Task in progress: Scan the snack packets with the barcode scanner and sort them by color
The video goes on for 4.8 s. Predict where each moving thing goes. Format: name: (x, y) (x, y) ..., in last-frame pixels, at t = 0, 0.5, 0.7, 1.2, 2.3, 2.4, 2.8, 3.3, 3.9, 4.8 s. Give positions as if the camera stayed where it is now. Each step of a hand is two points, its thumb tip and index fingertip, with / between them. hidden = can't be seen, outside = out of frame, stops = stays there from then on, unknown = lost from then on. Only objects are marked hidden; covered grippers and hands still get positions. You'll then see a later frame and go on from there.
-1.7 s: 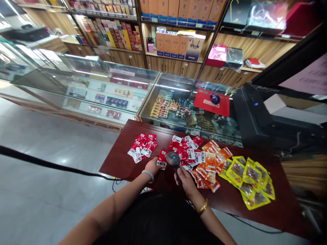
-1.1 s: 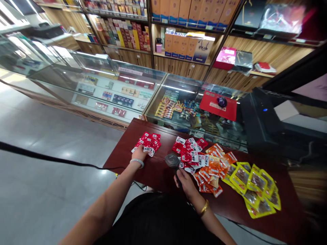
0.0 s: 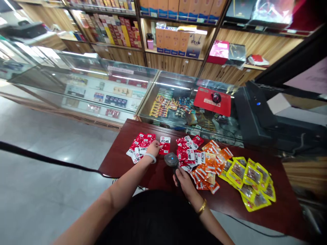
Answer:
black barcode scanner: (171, 161) (162, 163) (167, 164) (188, 164) (170, 167) (175, 167) (191, 169) (184, 168) (172, 170) (207, 183)
red and white snack packet: (165, 145) (149, 158) (145, 156) (148, 158) (148, 158) (148, 158) (148, 158) (148, 158) hidden hidden
red and white snack packet: hidden hidden hidden (180, 153) (148, 143) (145, 142) (146, 140) (146, 140) hidden hidden
red and white snack packet: hidden hidden hidden hidden hidden (183, 146) (185, 145) (177, 153) (139, 154) hidden
left hand: (162, 146)/(159, 146) (146, 158)/(144, 158) (141, 158)/(140, 158) (174, 156)/(174, 149) (147, 148)/(145, 148) (147, 147)/(142, 143) (181, 148)/(178, 146) (171, 153)/(170, 152) (144, 160)/(141, 158) (186, 161)/(185, 162)
right hand: (177, 169)/(173, 171) (168, 172)/(166, 169) (172, 173)/(170, 171) (192, 175)/(189, 178) (177, 177)/(173, 174) (181, 177)/(176, 175) (196, 180)/(192, 183) (189, 177)/(185, 178) (177, 179)/(174, 179) (215, 195)/(211, 197)

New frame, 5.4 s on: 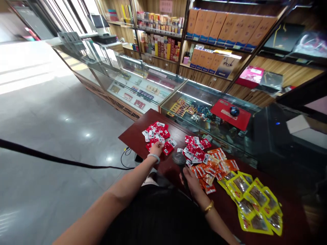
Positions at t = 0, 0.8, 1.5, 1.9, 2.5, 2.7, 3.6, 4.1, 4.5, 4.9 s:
black barcode scanner: (179, 160) (195, 172) (179, 158) (173, 152) (173, 144) (178, 147) (193, 154) (181, 147) (183, 149) (186, 148)
red and white snack packet: hidden (190, 158) (173, 150) (164, 145) (160, 141) (154, 137) hidden hidden hidden hidden
red and white snack packet: hidden hidden hidden hidden hidden hidden (182, 149) (166, 143) (167, 143) (163, 140)
left hand: (164, 145)/(163, 146) (191, 157)/(186, 152) (168, 152)/(167, 155) (160, 145)/(159, 149) (157, 139)/(156, 144) (155, 138)/(151, 138) (182, 152)/(180, 149) (166, 146)/(163, 144) (166, 146)/(163, 143) (164, 143)/(161, 140)
right hand: (184, 168)/(181, 168) (197, 182)/(195, 186) (183, 166)/(181, 169) (176, 159)/(174, 161) (176, 150)/(175, 155) (181, 154)/(179, 159) (195, 161)/(192, 166) (185, 154)/(182, 161) (186, 156)/(182, 158) (189, 156)/(186, 161)

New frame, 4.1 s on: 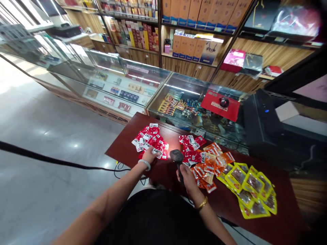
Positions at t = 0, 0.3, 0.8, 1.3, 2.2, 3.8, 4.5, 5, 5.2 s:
black barcode scanner: (177, 157) (178, 158) (181, 156) (195, 163) (177, 157) (166, 156) (189, 167) (201, 175) (199, 172)
red and white snack packet: hidden hidden hidden (183, 156) (155, 140) hidden hidden hidden hidden
red and white snack packet: hidden hidden hidden hidden (184, 141) (163, 144) hidden hidden hidden
left hand: (160, 154)/(156, 152) (161, 154)/(157, 151) (158, 151)/(154, 148) (181, 159)/(179, 151) (157, 145)/(151, 141) (162, 142)/(160, 145) (177, 146)/(176, 142) (196, 156)/(193, 153) (191, 151)/(189, 152)
right hand: (181, 165)/(179, 171) (183, 167)/(180, 168) (186, 166)/(184, 171) (199, 172)/(196, 177) (182, 165)/(180, 171) (171, 164)/(168, 164) (193, 177)/(189, 178) (206, 186)/(201, 188) (204, 183)/(199, 185)

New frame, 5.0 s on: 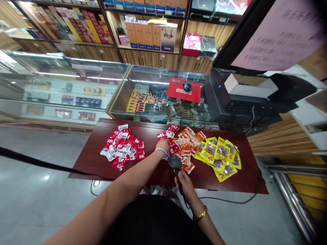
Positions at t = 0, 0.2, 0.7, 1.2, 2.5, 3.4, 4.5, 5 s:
black barcode scanner: (175, 163) (173, 161) (148, 159) (146, 160) (144, 156) (176, 160) (168, 156) (171, 157)
red and white snack packet: (173, 146) (169, 145) (144, 144) (122, 146) hidden hidden hidden hidden
red and white snack packet: hidden hidden hidden hidden (139, 148) (146, 132) stops
red and white snack packet: hidden hidden hidden (147, 153) (147, 153) (168, 147) hidden hidden
left hand: (171, 146)/(169, 144) (165, 143)/(164, 144) (138, 148)/(137, 149) (121, 148)/(116, 146) (131, 145)/(133, 147) (167, 154)/(163, 150) (155, 142)/(156, 134) (159, 144)/(158, 141)
right hand: (179, 172)/(177, 175) (177, 170)/(175, 173) (154, 167)/(153, 166) (151, 168)/(150, 165) (149, 163)/(148, 164) (180, 169)/(177, 172) (173, 164)/(171, 168) (175, 166)/(173, 168)

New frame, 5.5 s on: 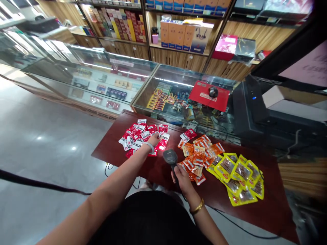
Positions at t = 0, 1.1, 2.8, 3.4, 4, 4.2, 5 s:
black barcode scanner: (170, 157) (193, 159) (199, 185) (183, 165) (183, 157) (193, 155) (182, 156)
red and white snack packet: (188, 135) (181, 141) (163, 132) (163, 132) hidden hidden hidden
orange snack packet: hidden hidden (191, 151) (170, 143) (165, 137) stops
orange snack packet: hidden hidden hidden hidden (184, 148) (184, 149) (172, 154)
right hand: (175, 166)/(171, 167) (198, 170)/(193, 171) (207, 200)/(197, 191) (189, 177)/(183, 173) (187, 166)/(183, 166) (196, 165)/(193, 169) (188, 165)/(184, 167)

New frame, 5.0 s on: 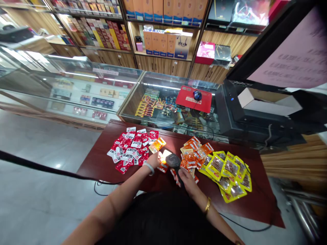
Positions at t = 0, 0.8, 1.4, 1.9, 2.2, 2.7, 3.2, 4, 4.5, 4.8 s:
black barcode scanner: (173, 162) (194, 167) (187, 165) (169, 164) (186, 161) (192, 163) (176, 160) (186, 163) (179, 166) (174, 165)
orange snack packet: (164, 161) (154, 153) (154, 153) hidden hidden hidden hidden hidden hidden hidden
orange snack packet: hidden (191, 152) (182, 152) (166, 156) (154, 158) (154, 158) hidden hidden hidden hidden
orange snack packet: hidden hidden hidden hidden (175, 170) (178, 164) (167, 161) (152, 157) stops
orange snack packet: hidden hidden hidden hidden hidden hidden hidden (174, 168) (170, 164) (165, 163)
left hand: (163, 159)/(162, 159) (189, 158)/(182, 156) (176, 156)/(175, 156) unknown
right hand: (179, 170)/(176, 173) (198, 178)/(195, 183) (191, 175)/(187, 177) (173, 172)/(171, 174) (190, 171)/(187, 178) (195, 173)/(192, 179) (180, 170)/(178, 174) (190, 172)/(187, 180) (184, 175)/(182, 179) (179, 174)/(177, 178)

